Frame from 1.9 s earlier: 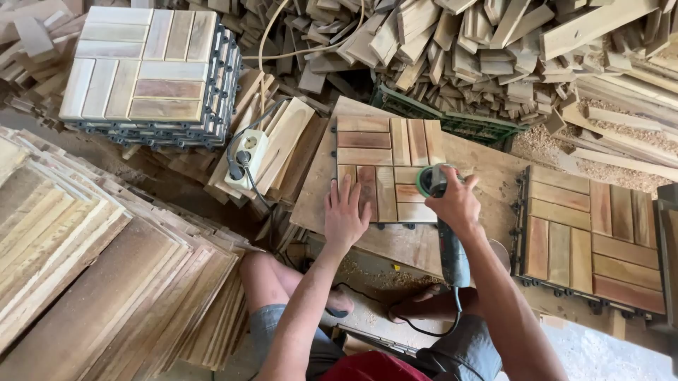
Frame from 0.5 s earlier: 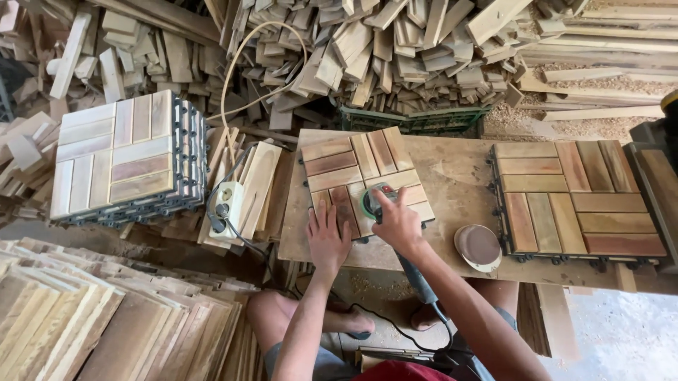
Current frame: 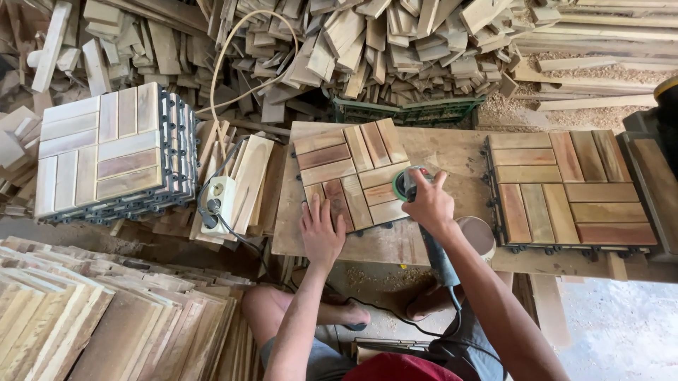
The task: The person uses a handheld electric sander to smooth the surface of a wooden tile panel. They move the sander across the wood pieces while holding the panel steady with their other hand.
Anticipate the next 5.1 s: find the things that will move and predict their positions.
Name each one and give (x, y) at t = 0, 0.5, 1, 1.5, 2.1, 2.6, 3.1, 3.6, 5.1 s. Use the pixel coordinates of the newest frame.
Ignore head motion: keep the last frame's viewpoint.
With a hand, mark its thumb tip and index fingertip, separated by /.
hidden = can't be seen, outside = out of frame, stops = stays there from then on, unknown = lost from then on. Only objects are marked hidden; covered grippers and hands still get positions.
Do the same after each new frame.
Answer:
corded sander with green disc: (430, 225) (444, 227) (422, 256) (437, 253) (421, 251) (434, 251) (434, 247) (416, 258) (435, 249)
right hand: (410, 206)/(412, 174) (425, 207)/(432, 173) (400, 236)/(402, 201) (415, 234)/(415, 201) (399, 233)/(396, 199) (411, 232)/(411, 199) (412, 226)/(414, 193) (393, 241)/(388, 205) (413, 230)/(412, 196)

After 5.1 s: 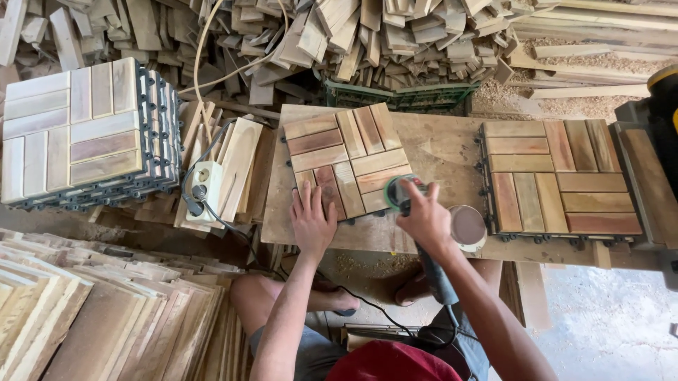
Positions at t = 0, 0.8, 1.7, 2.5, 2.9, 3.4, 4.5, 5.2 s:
corded sander with green disc: (425, 239) (394, 243) (388, 231) (406, 214) (400, 211) (404, 209) (422, 208) (429, 212)
right hand: (404, 220)/(403, 185) (370, 226)/(365, 190) (364, 214)/(358, 178) (386, 196)/(387, 161) (380, 193)/(378, 160) (382, 191)/(384, 156) (403, 188)/(407, 153) (411, 191)/(415, 156)

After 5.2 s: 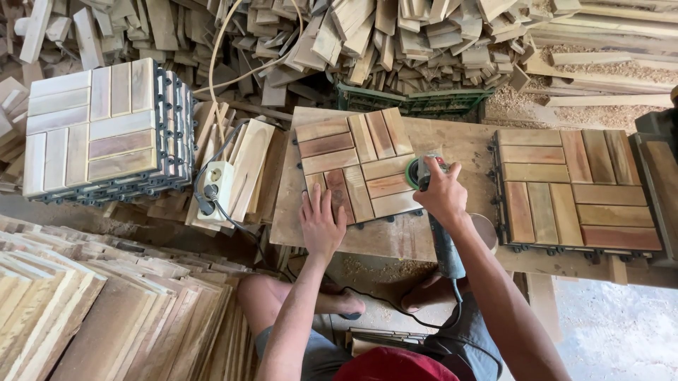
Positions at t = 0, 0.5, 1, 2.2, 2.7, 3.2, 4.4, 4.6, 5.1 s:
corded sander with green disc: (440, 217) (440, 217) (439, 219) (429, 219) (433, 220) (440, 220) (425, 224) (439, 224) (426, 223)
right hand: (421, 196)/(427, 160) (422, 196)/(427, 161) (420, 198)/(425, 162) (410, 200)/(413, 164) (416, 200)/(419, 164) (423, 199)/(428, 165) (407, 206)/(405, 171) (420, 203)/(422, 168) (405, 204)/(407, 169)

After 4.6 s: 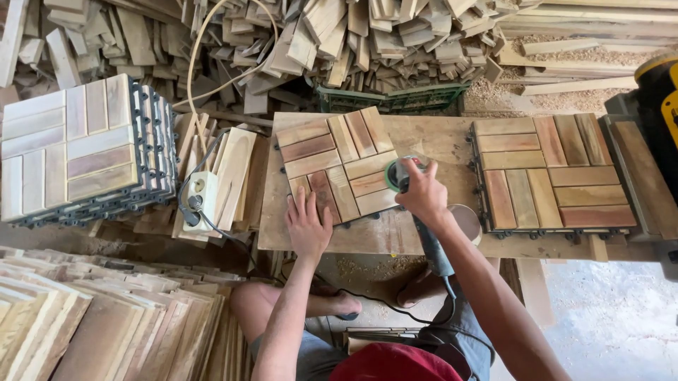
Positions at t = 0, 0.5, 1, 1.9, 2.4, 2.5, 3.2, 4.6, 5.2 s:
corded sander with green disc: (424, 217) (411, 218) (397, 223) (403, 220) (399, 219) (396, 219) (421, 219) (415, 232) (411, 245)
right hand: (404, 198)/(403, 163) (389, 200)/(389, 166) (376, 207)/(371, 172) (380, 203)/(379, 168) (376, 204)/(374, 167) (372, 205)/(370, 168) (402, 200)/(404, 166) (394, 215)/(391, 180) (390, 227)/(385, 191)

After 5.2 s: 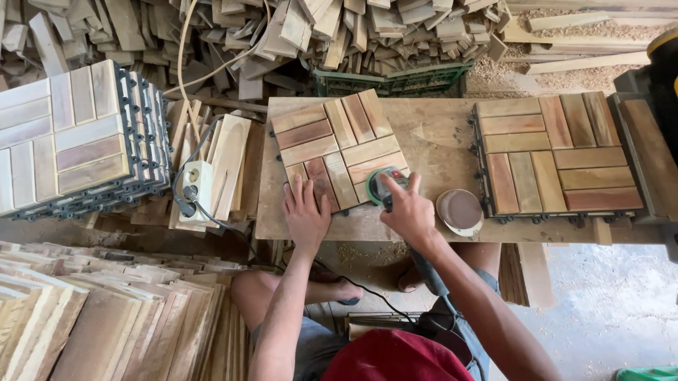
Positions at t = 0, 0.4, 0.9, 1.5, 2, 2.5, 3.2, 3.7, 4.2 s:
corded sander with green disc: (410, 233) (433, 224) (412, 230) (412, 232) (430, 226) (436, 222) (436, 225) (435, 228) (431, 223)
right hand: (388, 215)/(383, 178) (411, 203)/(414, 167) (391, 212)/(390, 175) (389, 215)/(386, 177) (410, 206)/(412, 170) (417, 203)/(422, 166) (416, 205)/(422, 167) (414, 208)/(418, 170) (411, 203)/(415, 166)

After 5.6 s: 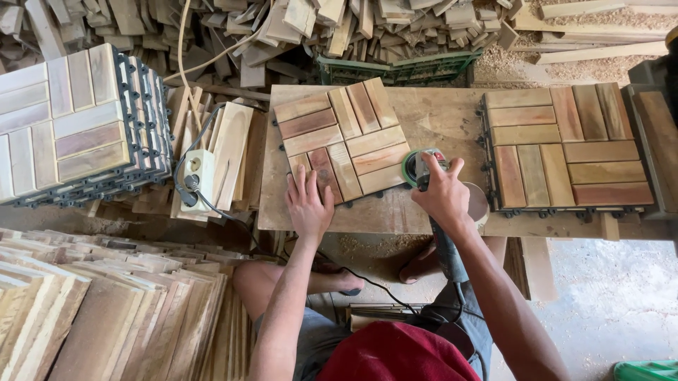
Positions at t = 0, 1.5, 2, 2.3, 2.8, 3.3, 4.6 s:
corded sander with green disc: (439, 216) (433, 215) (414, 218) (400, 222) (429, 214) (415, 216) (408, 216)
right hand: (418, 194)/(426, 157) (414, 194)/(416, 158) (392, 198)/(392, 161) (375, 207)/(369, 168) (408, 194)/(411, 157) (394, 197)/(394, 158) (388, 199)/(385, 161)

